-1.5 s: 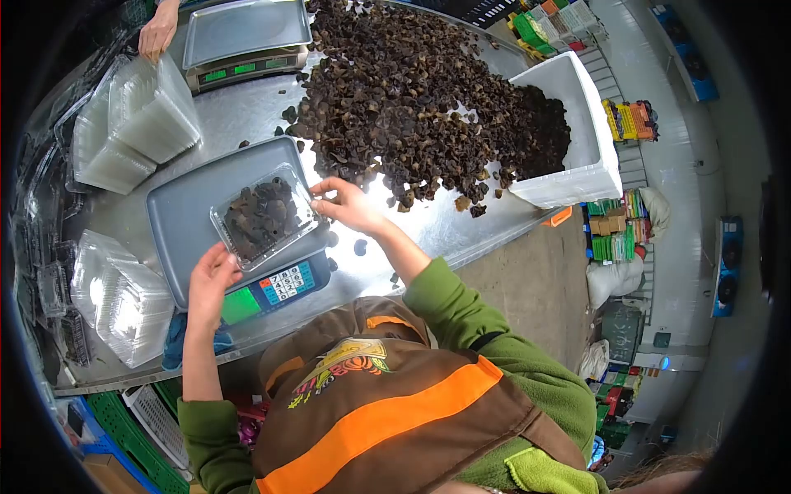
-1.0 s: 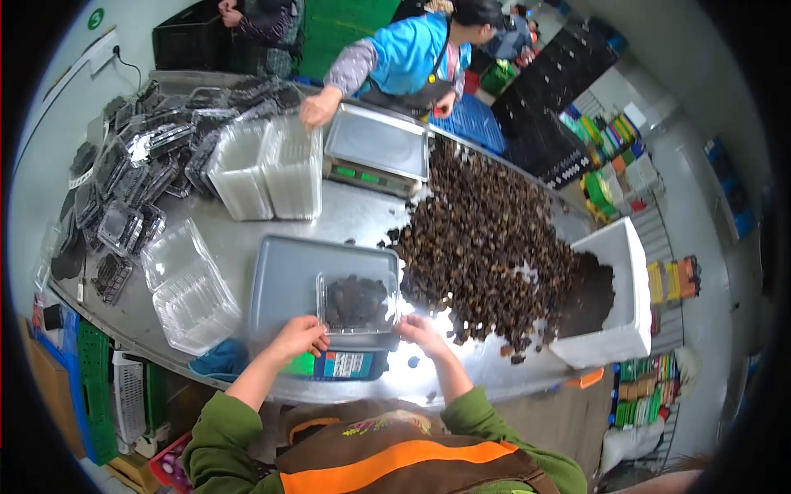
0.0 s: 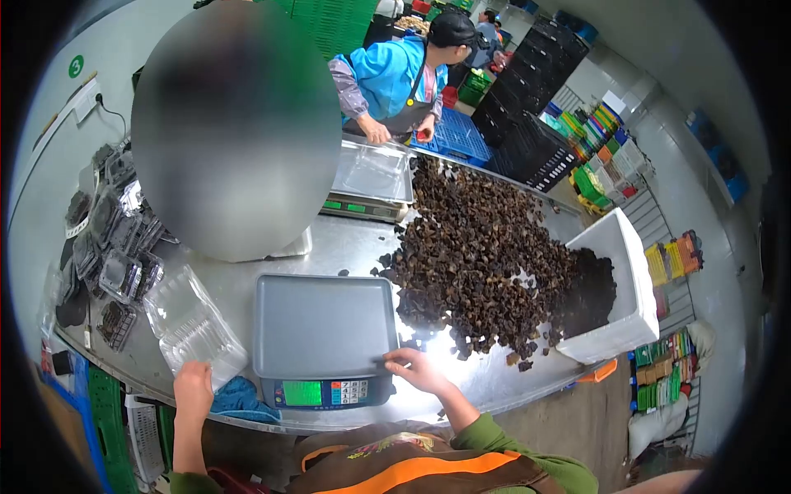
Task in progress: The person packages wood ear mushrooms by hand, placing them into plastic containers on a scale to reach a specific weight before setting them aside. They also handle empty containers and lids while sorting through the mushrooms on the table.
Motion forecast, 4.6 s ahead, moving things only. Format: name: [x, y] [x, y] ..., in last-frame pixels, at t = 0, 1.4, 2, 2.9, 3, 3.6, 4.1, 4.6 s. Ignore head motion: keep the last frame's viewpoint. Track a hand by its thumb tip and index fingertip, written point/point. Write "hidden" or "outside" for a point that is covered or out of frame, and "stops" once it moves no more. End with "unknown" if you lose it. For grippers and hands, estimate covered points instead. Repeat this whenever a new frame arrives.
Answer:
clear plastic clamshell container: [193, 327] [330, 302] [349, 312] [371, 321] [370, 319] [360, 316] [362, 323] [360, 323]
handful of wood ear mushrooms: hidden hidden hidden [430, 309] [430, 315] [357, 327] stops
left hand: [208, 373]/[205, 368] [346, 345]/[347, 338] [355, 356]/[360, 348] [366, 367]/[375, 354] [369, 372]/[379, 352] [379, 357]/[361, 299] [363, 336]/[355, 306] [320, 330]/[310, 310]
right hand: [388, 366]/[387, 357] [386, 333]/[390, 310] [432, 343]/[462, 326] [440, 311]/[437, 299] [440, 314]/[441, 304] [371, 336]/[377, 307] [431, 333]/[458, 323] [432, 336]/[435, 334]

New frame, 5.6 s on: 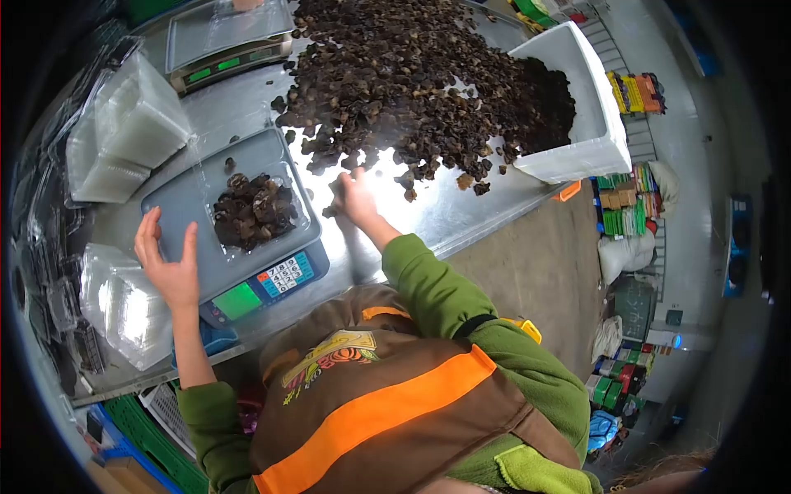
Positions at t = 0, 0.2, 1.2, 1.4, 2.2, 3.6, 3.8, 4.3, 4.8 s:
clear plastic clamshell container: [248, 201] [248, 201] [248, 201] [248, 201] [248, 201] [254, 209] [256, 214] [258, 210] [117, 212]
handful of wood ear mushrooms: [253, 211] [253, 211] [253, 211] [253, 211] [253, 211] [253, 211] [253, 211] [254, 211] [121, 207]
small bunch of wood ear mushrooms: [339, 193] [347, 196] [286, 194] [314, 181] [368, 183] [337, 181] hidden hidden hidden
left hand: [191, 226]/[159, 208] [164, 232]/[147, 222] [201, 158]/[188, 163] [194, 154]/[186, 163] [187, 160]/[177, 167] [183, 205]/[198, 196] [220, 250]/[216, 230] [232, 259]/[232, 256] [99, 276]/[107, 273]
right hand: [341, 197]/[341, 180] [346, 195]/[349, 178] [278, 205]/[273, 174] [298, 186]/[299, 164] [351, 183]/[351, 176] [333, 177]/[337, 180] [337, 204]/[333, 203] [311, 228]/[315, 231] [279, 224]/[276, 209]

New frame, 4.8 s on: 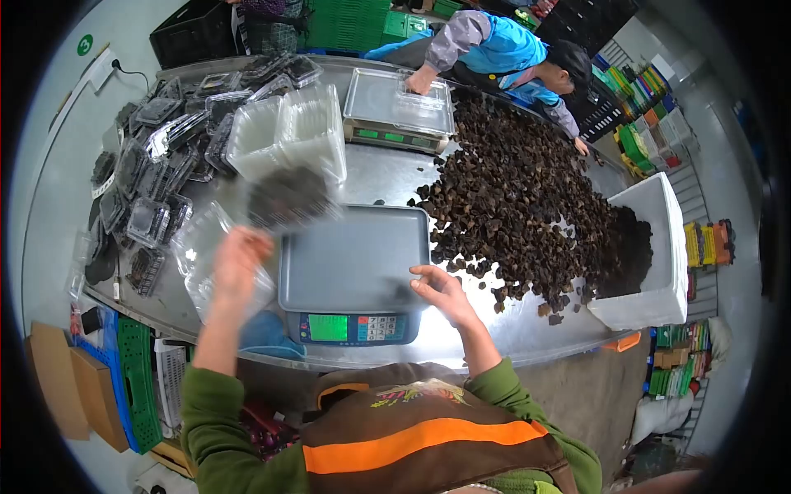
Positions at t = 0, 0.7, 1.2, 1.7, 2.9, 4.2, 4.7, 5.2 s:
clear plastic clamshell container: [213, 262] [225, 267] hidden hidden [388, 245] [367, 246] [371, 250] [363, 254]
handful of wood ear mushrooms: hidden hidden hidden hidden [503, 249] [358, 263] stops
wood ear mushroom scrap: hidden hidden hidden hidden hidden hidden [497, 254] [498, 273]
left hand: [241, 232]/[251, 235] [217, 299]/[214, 296] unknown
right hand: [414, 283]/[412, 272] [442, 317]/[441, 311] unknown

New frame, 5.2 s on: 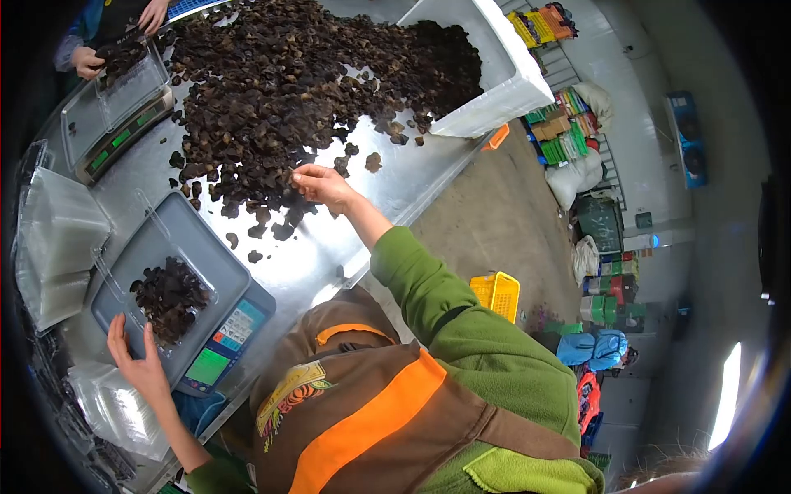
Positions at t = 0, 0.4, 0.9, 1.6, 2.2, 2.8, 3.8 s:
small bunch of wood ear mushrooms: hidden hidden hidden hidden [296, 193] [172, 290] hidden
wood ear mushroom scrap: [294, 180] [290, 199] hidden hidden hidden hidden hidden
left hand: [142, 328]/[121, 316] [146, 328]/[130, 316] [123, 370]/[110, 361] [130, 346]/[117, 334] [136, 337]/[127, 327] [138, 337]/[128, 327] [91, 269]/[93, 271]
right hand: [294, 178]/[292, 178] [295, 199]/[293, 198] [428, 236]/[431, 231] [338, 270]/[335, 261] [289, 201]/[300, 184] [170, 302]/[159, 284] [312, 238]/[312, 219]

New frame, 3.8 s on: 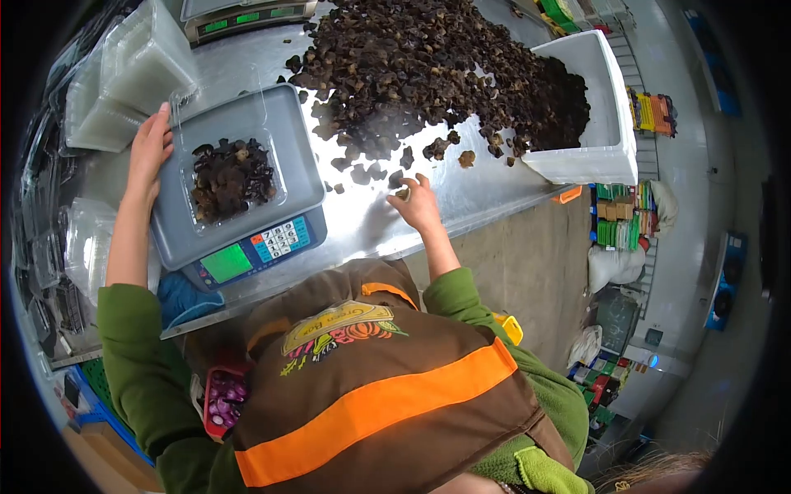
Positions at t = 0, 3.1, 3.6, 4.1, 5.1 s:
clear plastic clamshell container: [99, 251] hidden hidden [134, 276] [229, 159]

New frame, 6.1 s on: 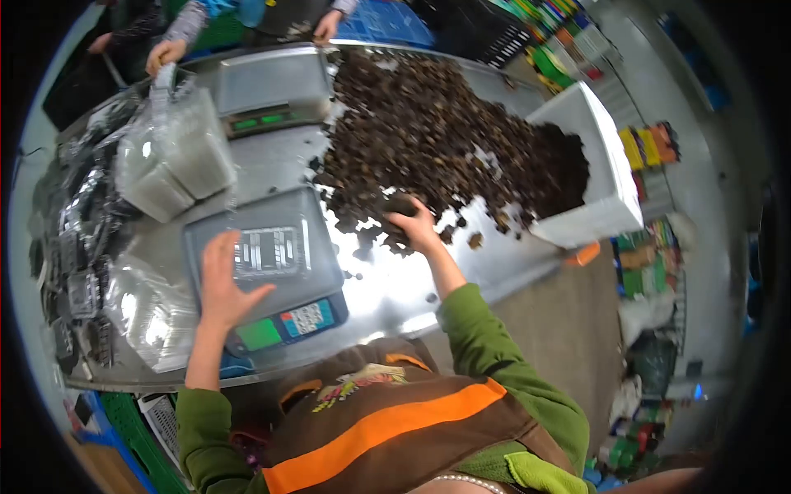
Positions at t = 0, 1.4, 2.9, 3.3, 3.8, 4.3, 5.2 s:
clear plastic clamshell container: [266, 245] [266, 245] [266, 245] [266, 245] [266, 245] [272, 249] [279, 261]
handful of wood ear mushrooms: [398, 210] [276, 258] stops
left hand: [268, 291]/[241, 235] [231, 265]/[219, 248] [209, 262]/[204, 250] [202, 228]/[189, 216] [219, 219]/[204, 214] [203, 202]/[201, 209] [243, 294]/[236, 275]
right hand: [388, 217]/[391, 202] [347, 280]/[363, 244] [336, 220]/[336, 215] [368, 224]/[369, 221] [310, 273]/[315, 257] [362, 228]/[375, 207] [324, 271]/[324, 258]

